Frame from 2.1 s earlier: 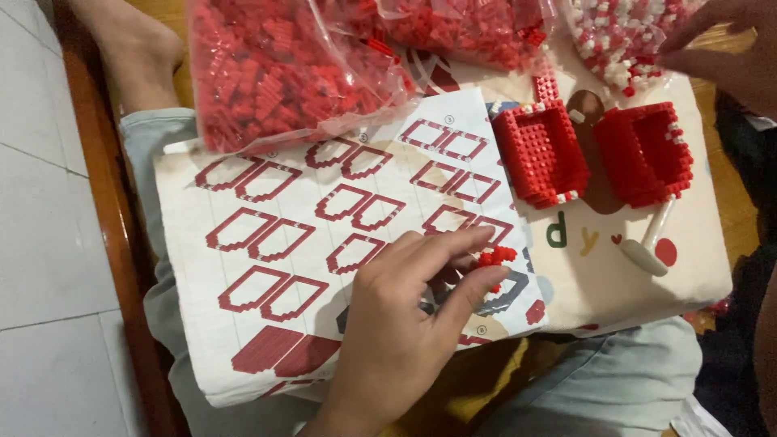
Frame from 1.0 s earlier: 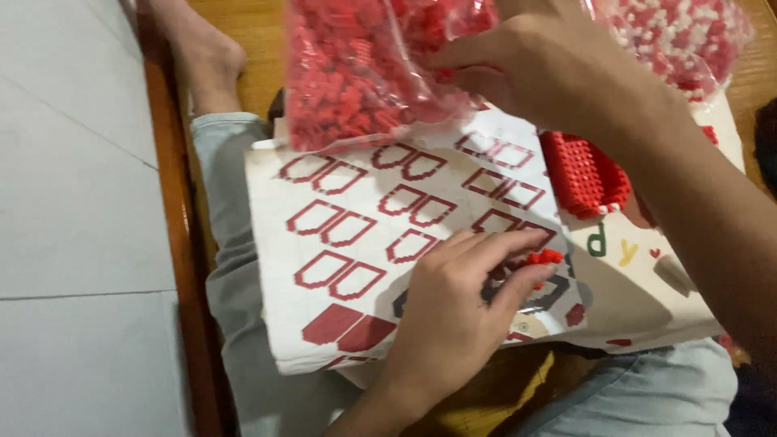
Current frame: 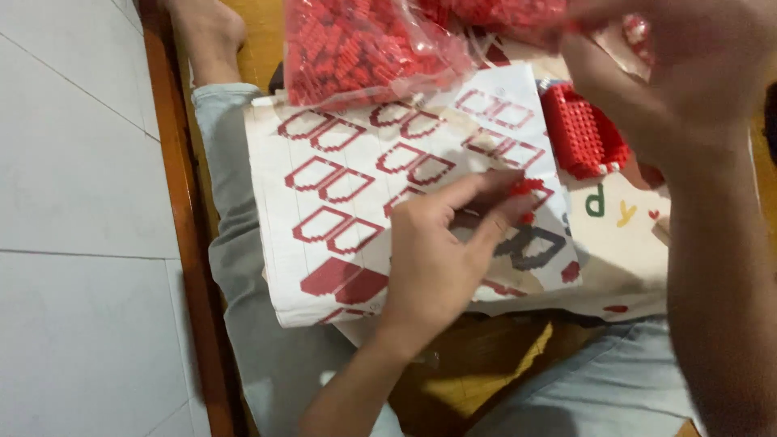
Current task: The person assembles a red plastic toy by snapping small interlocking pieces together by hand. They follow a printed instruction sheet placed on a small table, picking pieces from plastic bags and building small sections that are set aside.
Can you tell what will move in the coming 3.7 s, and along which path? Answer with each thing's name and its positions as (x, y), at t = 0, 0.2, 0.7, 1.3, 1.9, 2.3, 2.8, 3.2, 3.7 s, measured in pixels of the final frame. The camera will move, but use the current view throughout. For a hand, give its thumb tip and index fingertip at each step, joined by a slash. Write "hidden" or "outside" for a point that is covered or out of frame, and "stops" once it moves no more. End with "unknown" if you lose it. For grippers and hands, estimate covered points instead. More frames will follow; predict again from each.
red and white partly built brick section: (526, 189) (531, 193) (541, 199) (527, 197) (525, 199) (524, 201) (521, 201) stops
tiny red brick: (562, 25) (576, 148) (547, 189) (539, 193) (536, 196) (536, 197) (532, 198) stops
left hand: (522, 205)/(515, 178) (531, 202)/(527, 186) (541, 205)/(538, 195) (534, 206)/(533, 183) (533, 212)/(530, 186) (531, 212)/(531, 181) (529, 211)/(530, 178) (524, 211)/(525, 171) (521, 211)/(521, 168)
right hand: (578, 49)/(573, 49) (576, 152)/(571, 132) (548, 195)/(539, 175) (546, 203)/(534, 181) (544, 201)/(530, 184) (541, 203)/(531, 185) (536, 204)/(529, 187) stops

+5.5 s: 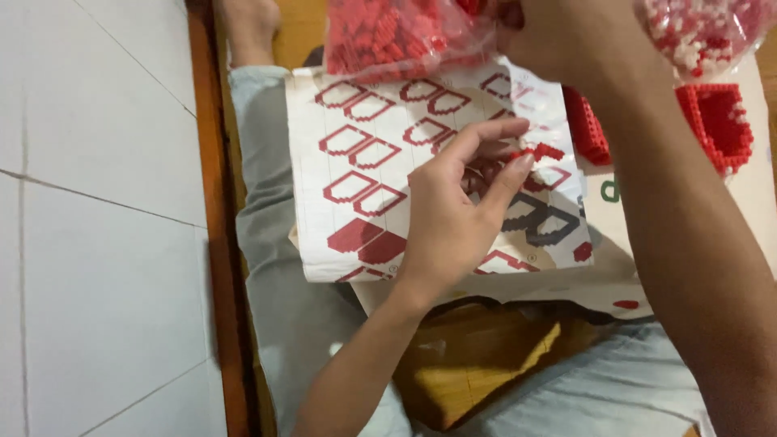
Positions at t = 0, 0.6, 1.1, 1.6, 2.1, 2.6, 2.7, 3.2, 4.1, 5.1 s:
red and white partly built brick section: (537, 154) (525, 147) (520, 142) (521, 141) (539, 153) (537, 153) (538, 153) (538, 154) (540, 161) (536, 163)
left hand: (528, 161)/(526, 127) (524, 167)/(513, 126) (526, 159)/(512, 122) (532, 167)/(514, 112) (544, 176)/(530, 146) (545, 175)/(531, 150) (545, 175)/(530, 150) (545, 175)/(531, 153) (548, 182)/(535, 164) (546, 182)/(534, 165)

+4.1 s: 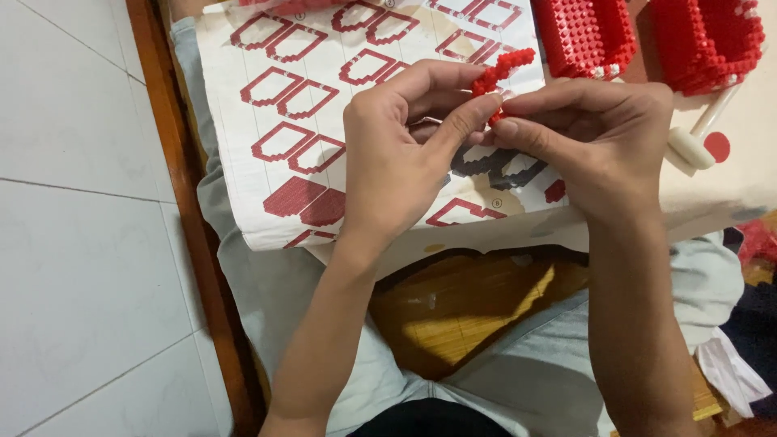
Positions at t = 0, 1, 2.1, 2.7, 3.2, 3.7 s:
red and white partly built brick section: (493, 78) (490, 81) (492, 88) (529, 110) (532, 114) (524, 110)
short red brick: (495, 118) (496, 116) (500, 131) (573, 138) (581, 142) (567, 149)
left hand: (498, 100)/(486, 82) (496, 101)/(485, 83) (495, 99)/(493, 64) (511, 117)/(502, 60) (520, 116)/(503, 82) (517, 112)/(499, 68)
right hand: (492, 132)/(505, 105) (495, 128)/(507, 103) (499, 148)/(512, 121) (593, 122)/(588, 121) (603, 127)/(593, 126) (588, 146)/(589, 133)

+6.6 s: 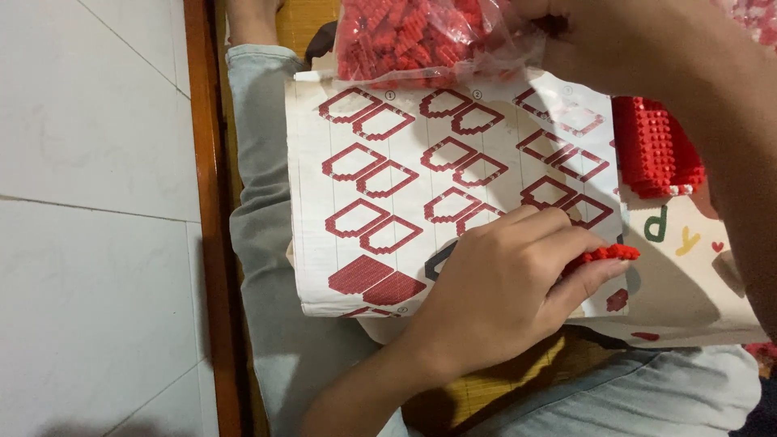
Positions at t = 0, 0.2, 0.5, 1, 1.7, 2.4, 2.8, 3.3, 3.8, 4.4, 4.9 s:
red and white partly built brick section: (605, 254) (607, 253) (606, 252) (602, 255) (602, 245) (596, 241) (593, 235) (582, 230) (571, 230) stops
narrow red brick: hidden hidden hidden (745, 1) (669, 217) (634, 225) (617, 222) (617, 233) (608, 234) (607, 231) (602, 231)
left hand: (622, 269)/(586, 263) (624, 268)/(589, 262) (620, 267)/(590, 258) (618, 271)/(595, 256) (620, 260)/(607, 240) (618, 251)/(603, 238) (606, 245)/(609, 230) (597, 235)/(600, 215) (601, 231)/(598, 221) stops

